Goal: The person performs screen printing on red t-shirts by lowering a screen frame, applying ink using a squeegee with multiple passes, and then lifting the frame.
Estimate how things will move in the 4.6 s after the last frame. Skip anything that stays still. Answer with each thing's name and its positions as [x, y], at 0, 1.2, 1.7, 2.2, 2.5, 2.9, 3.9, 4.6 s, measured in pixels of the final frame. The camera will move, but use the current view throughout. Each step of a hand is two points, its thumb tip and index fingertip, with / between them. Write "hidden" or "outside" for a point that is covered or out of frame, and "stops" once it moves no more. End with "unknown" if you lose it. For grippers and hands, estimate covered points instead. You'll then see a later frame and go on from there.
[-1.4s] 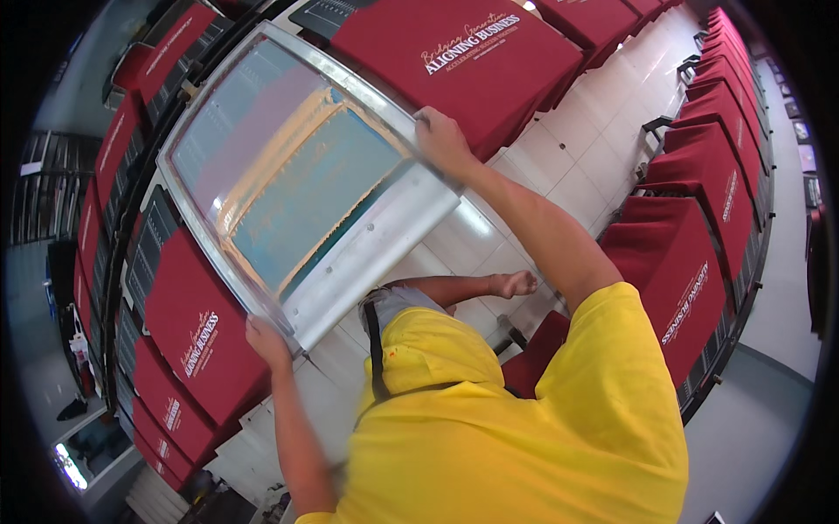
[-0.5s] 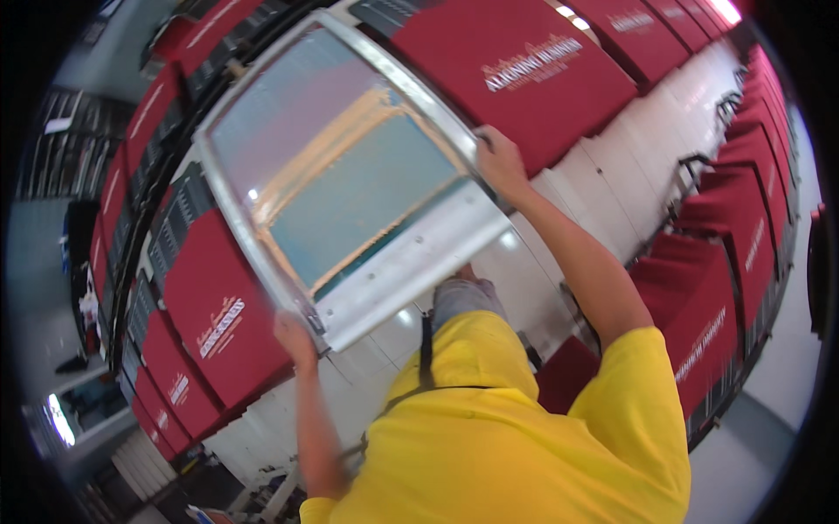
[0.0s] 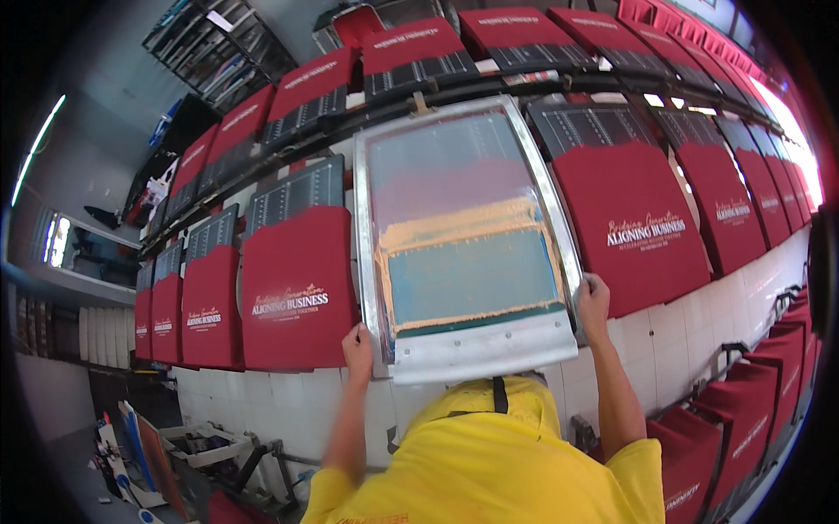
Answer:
metal-handled squeegee: [482, 347] [478, 332] [466, 262] [465, 255] [463, 244] [458, 235] [485, 324] [474, 340]
left hand: [362, 325]/[367, 330] [466, 376]/[480, 379] [472, 366]/[480, 378] [473, 369]/[479, 381] [473, 371]/[478, 384] [472, 368]/[476, 381] [410, 359]/[410, 328] [405, 356]/[411, 336]
right hand: [583, 281]/[580, 275] [516, 339]/[506, 326] [498, 265]/[490, 258] [495, 256]/[487, 249] [494, 249]/[485, 238] [492, 240]/[485, 224] [505, 330]/[496, 315] [547, 341]/[544, 331]

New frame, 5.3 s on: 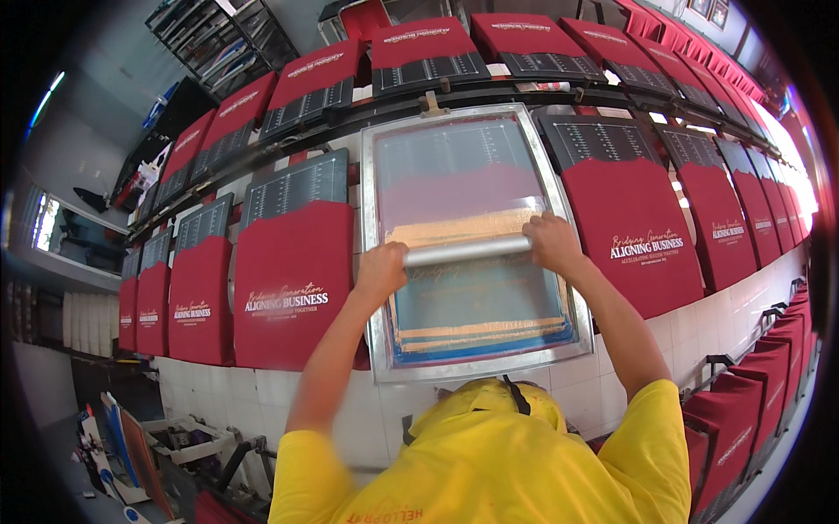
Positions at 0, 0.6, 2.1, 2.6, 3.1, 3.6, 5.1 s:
aluminium screen printing frame: [468, 233] [468, 233] [467, 232] [546, 211] [635, 217] [635, 210] [647, 212]
metal-handled squeegee: [468, 252] [481, 351] [481, 355] [553, 344] [641, 323] [640, 312] [648, 307]
left hand: [394, 267]/[401, 258] [410, 377]/[418, 353] [363, 325]/[364, 323] [417, 324]/[418, 322] [548, 301]/[542, 299] [549, 294]/[542, 293] [605, 347]/[616, 317]
right hand: [538, 244]/[533, 238] [544, 363]/[542, 339] [586, 295]/[579, 301] [643, 286]/[637, 283] [700, 280]/[695, 275] [698, 270]/[693, 266] [685, 319]/[682, 296]

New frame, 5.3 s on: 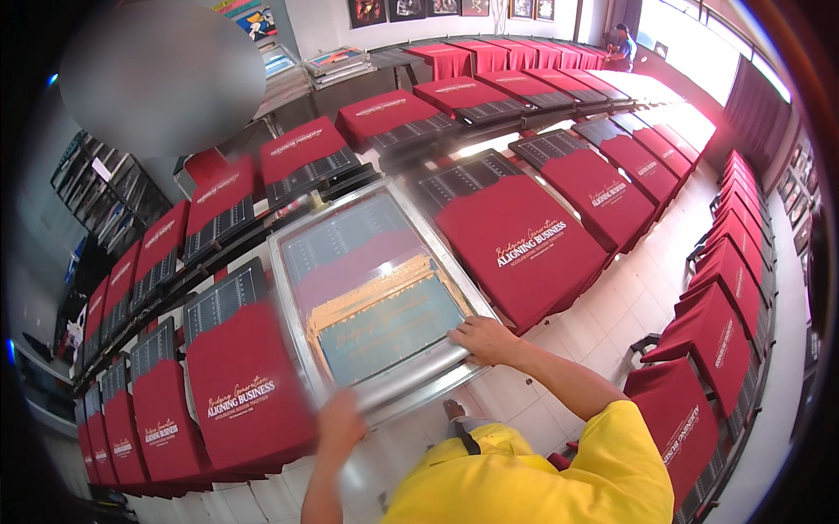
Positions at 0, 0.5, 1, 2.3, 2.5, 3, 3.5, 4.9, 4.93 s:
metal-handled squeegee: [412, 373] [416, 382] [418, 384] [416, 383] [416, 376] [386, 317] [382, 309] [407, 366] [406, 366]
left hand: [353, 418]/[353, 397] [365, 429]/[363, 406] [340, 415]/[321, 399] [420, 425]/[431, 429] [425, 409]/[441, 408] [423, 408]/[435, 417] [425, 410]/[438, 420] [359, 401]/[354, 382] [359, 402]/[355, 383]
right hand: [471, 356]/[458, 339] [475, 379]/[466, 350] [495, 319]/[494, 302] [453, 389]/[433, 371] [442, 374]/[430, 363] [409, 315]/[400, 307] [404, 304]/[396, 298] [438, 360]/[427, 349] [438, 358]/[427, 347]

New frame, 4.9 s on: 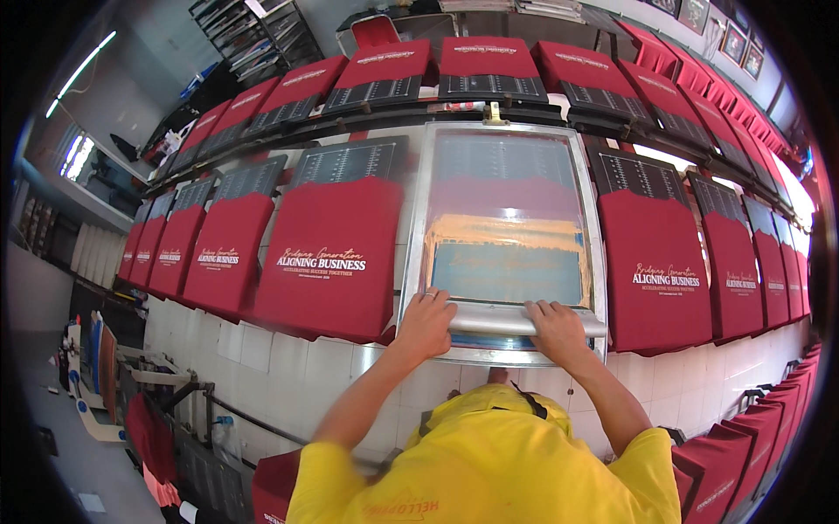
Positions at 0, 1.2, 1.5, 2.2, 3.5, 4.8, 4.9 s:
aluminium screen printing frame: [505, 232] [505, 232] [505, 232] [505, 232] [525, 231] [643, 243] [643, 243]
metal-handled squeegee: [505, 320] [506, 268] [507, 259] [506, 346] [515, 350] [654, 342] [653, 341]
left hand: [443, 328]/[451, 309] [437, 270]/[448, 257] [434, 261]/[445, 253] [434, 368]/[438, 337] [395, 300]/[398, 304] [582, 309]/[575, 307] [579, 310]/[574, 308]
right hand: [539, 331]/[536, 315] [565, 286]/[568, 272] [574, 275]/[573, 265] [544, 374]/[560, 344] [616, 316]/[614, 307] [711, 312]/[708, 305] [710, 313]/[707, 305]

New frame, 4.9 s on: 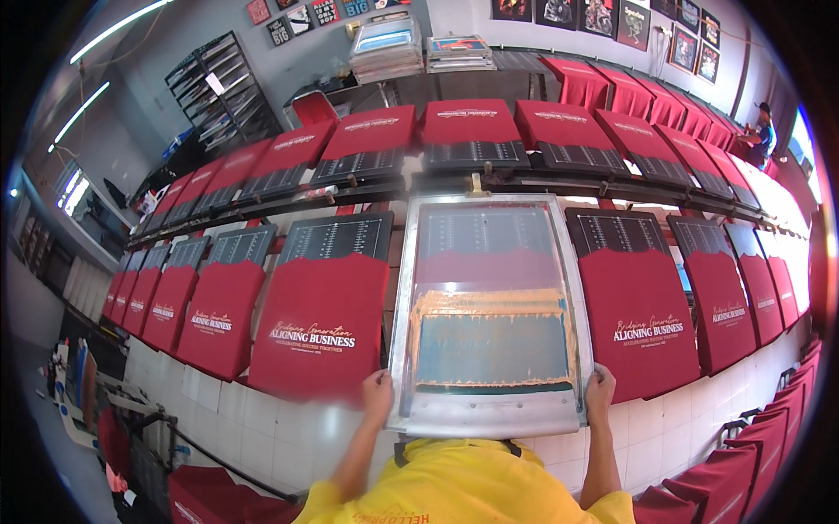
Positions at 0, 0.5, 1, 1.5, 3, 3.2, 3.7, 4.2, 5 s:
aluminium screen printing frame: [489, 303] [487, 305] [484, 307] [488, 307] [488, 307] [488, 307] [488, 307] [485, 304] [585, 308]
metal-handled squeegee: [492, 410] [491, 408] [490, 408] [490, 408] [488, 382] [487, 412] [492, 415] [494, 412] [585, 420]
left hand: [387, 374]/[390, 372] [393, 374]/[394, 375] [395, 376]/[387, 367] [424, 428]/[434, 406] [414, 389]/[428, 369] [413, 421]/[426, 401] [422, 423]/[412, 393] [391, 365]/[392, 374] [493, 394]/[494, 400]
right hand: [595, 374]/[593, 365] [596, 373]/[594, 364] [589, 372]/[596, 356] [563, 422]/[551, 396] [559, 383]/[556, 376] [548, 420]/[550, 401] [562, 405]/[572, 382] [592, 375]/[593, 363] [668, 371]/[666, 360]

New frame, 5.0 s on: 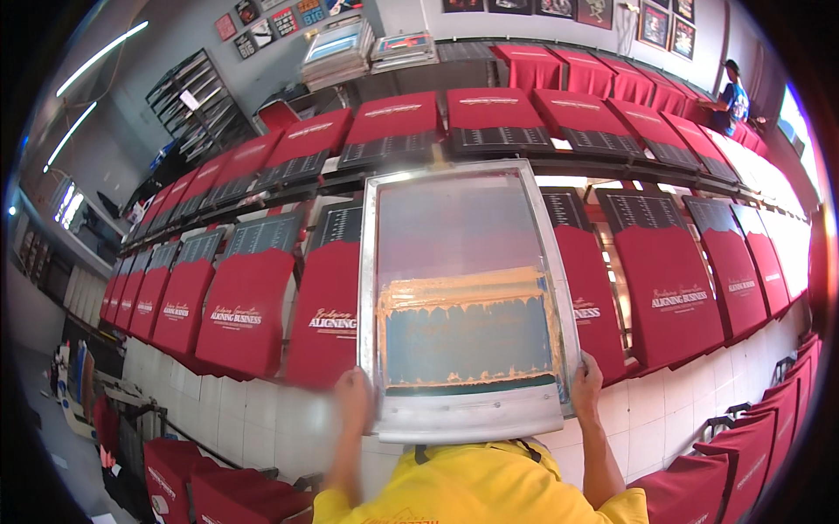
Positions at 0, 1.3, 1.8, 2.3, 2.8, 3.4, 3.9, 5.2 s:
aluminium screen printing frame: [461, 291] [536, 281] stops
metal-handled squeegee: [469, 410] [538, 384] [538, 387] [540, 380] [552, 343] [538, 299] [536, 290] [542, 364]
left hand: [358, 369]/[365, 376] [440, 352]/[441, 353] [440, 353]/[437, 355] [528, 422]/[527, 427] [548, 408]/[555, 408] [543, 407]/[546, 419] [544, 407]/[547, 421] [485, 385]/[493, 365]
right hand: [583, 365]/[581, 352] [631, 345]/[629, 334] [629, 346]/[631, 332] [588, 395]/[575, 375] [578, 355]/[577, 339] [563, 310]/[559, 297] [557, 299]/[556, 285] [596, 365]/[593, 352]

